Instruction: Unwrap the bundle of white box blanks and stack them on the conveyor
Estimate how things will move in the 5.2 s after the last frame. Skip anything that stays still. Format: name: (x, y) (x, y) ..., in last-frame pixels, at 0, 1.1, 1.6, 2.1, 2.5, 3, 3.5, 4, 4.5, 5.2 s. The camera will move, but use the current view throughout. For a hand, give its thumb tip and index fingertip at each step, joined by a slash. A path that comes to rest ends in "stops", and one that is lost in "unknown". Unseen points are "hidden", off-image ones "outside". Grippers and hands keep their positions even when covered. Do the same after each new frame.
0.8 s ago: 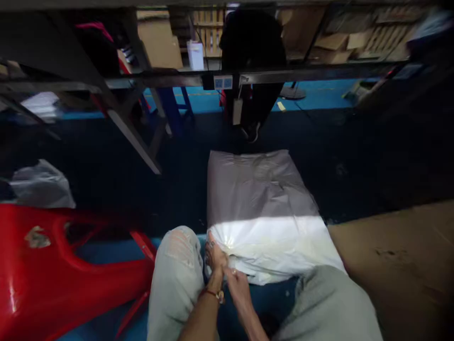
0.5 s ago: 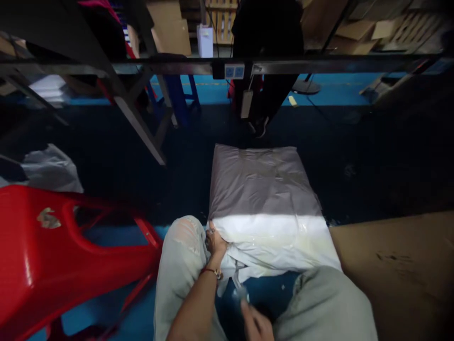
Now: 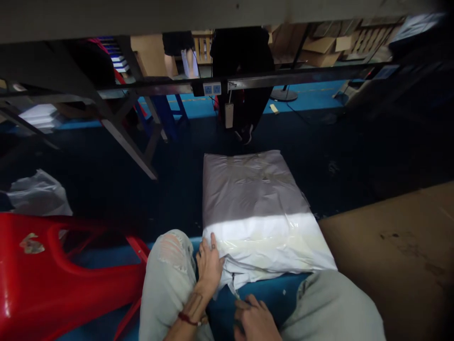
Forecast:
small cutter knife: (240, 302) hidden hidden hidden hidden (264, 278) (258, 269) (260, 270) (259, 272) (265, 272)
left hand: (219, 256)/(214, 236) (251, 269)/(252, 231) (249, 253)/(255, 239) (257, 264)/(265, 253) (261, 262)/(267, 248) (262, 263)/(268, 246) (257, 255)/(255, 229) (254, 246)/(257, 230) (258, 251)/(253, 224) (255, 247)/(255, 225)
right hand: (240, 334)/(234, 332) (259, 266)/(262, 265) unknown

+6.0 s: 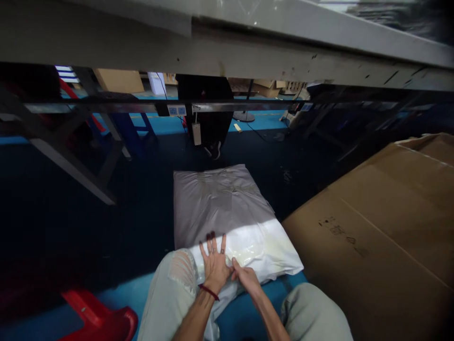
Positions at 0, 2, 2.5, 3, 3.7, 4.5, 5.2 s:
small cutter knife: hidden hidden hidden hidden (284, 270) (271, 252) (277, 248)
left hand: (230, 259)/(224, 235) (273, 267)/(266, 237) (265, 255)/(268, 238) (266, 250)/(255, 229) (266, 253)/(254, 228) (265, 242)/(254, 223) (264, 240)/(256, 226)
right hand: (232, 258)/(232, 270) (267, 259)/(265, 257) unknown

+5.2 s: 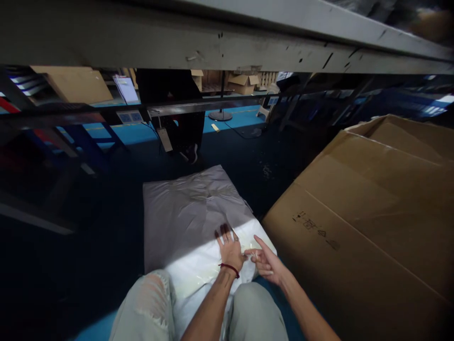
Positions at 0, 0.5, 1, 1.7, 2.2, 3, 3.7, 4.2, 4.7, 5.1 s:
white plastic bundle wrapping: (202, 237) (203, 229) (202, 241) (196, 239) (196, 228) (196, 234) (196, 234) (190, 240) (194, 243) (196, 250)
left hand: (242, 245)/(234, 231) (243, 245)/(237, 235) (245, 257)/(241, 243) (244, 256)/(241, 249) (244, 262)/(242, 254) unknown

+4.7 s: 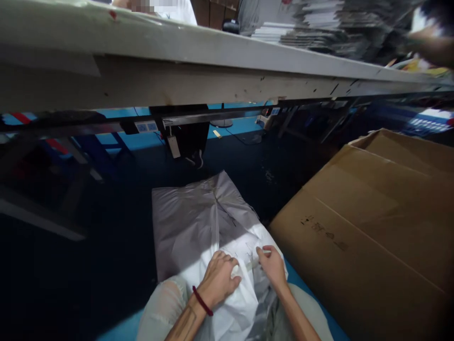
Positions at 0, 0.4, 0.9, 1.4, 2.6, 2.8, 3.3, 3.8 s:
white plastic bundle wrapping: (213, 248) (218, 255) (220, 257) (219, 261) (213, 252) (211, 250) (210, 253) (211, 255)
left hand: (239, 278)/(240, 268) (224, 274)/(231, 262) (250, 320)/(253, 306) outside/(255, 325) (256, 297)/(249, 270) (253, 289)/(247, 272) (251, 284)/(245, 257) (234, 287)/(227, 258)
right hand: (256, 248)/(259, 249) (250, 257)/(248, 253) (249, 274)/(250, 269) (248, 282)/(244, 278) (267, 291)/(258, 282) (272, 290)/(264, 279) (272, 287)/(268, 281) (235, 281)/(244, 282)

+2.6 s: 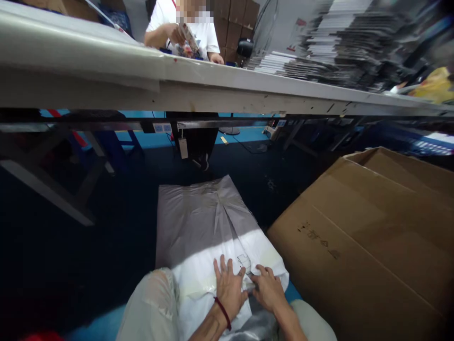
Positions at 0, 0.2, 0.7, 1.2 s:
left hand: (249, 294)/(244, 268) (247, 287)/(242, 271) (245, 281)/(241, 256) (229, 282)/(224, 255)
right hand: (260, 291)/(252, 282) (265, 290)/(259, 279) (265, 286)/(262, 281) (230, 276)/(238, 278)

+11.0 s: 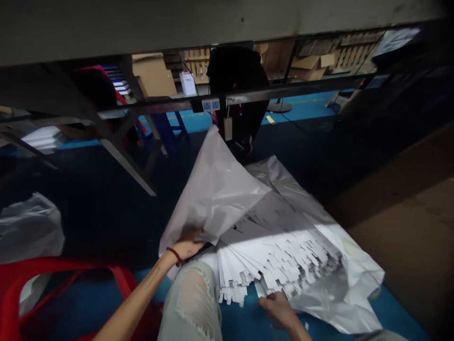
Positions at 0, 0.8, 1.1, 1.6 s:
left hand: (205, 241)/(204, 234) (220, 239)/(215, 244) (238, 238)/(232, 229) (217, 245)/(213, 245)
right hand: (257, 290)/(259, 295) (272, 271)/(270, 274) (283, 270)/(287, 280) (256, 242)/(265, 234)

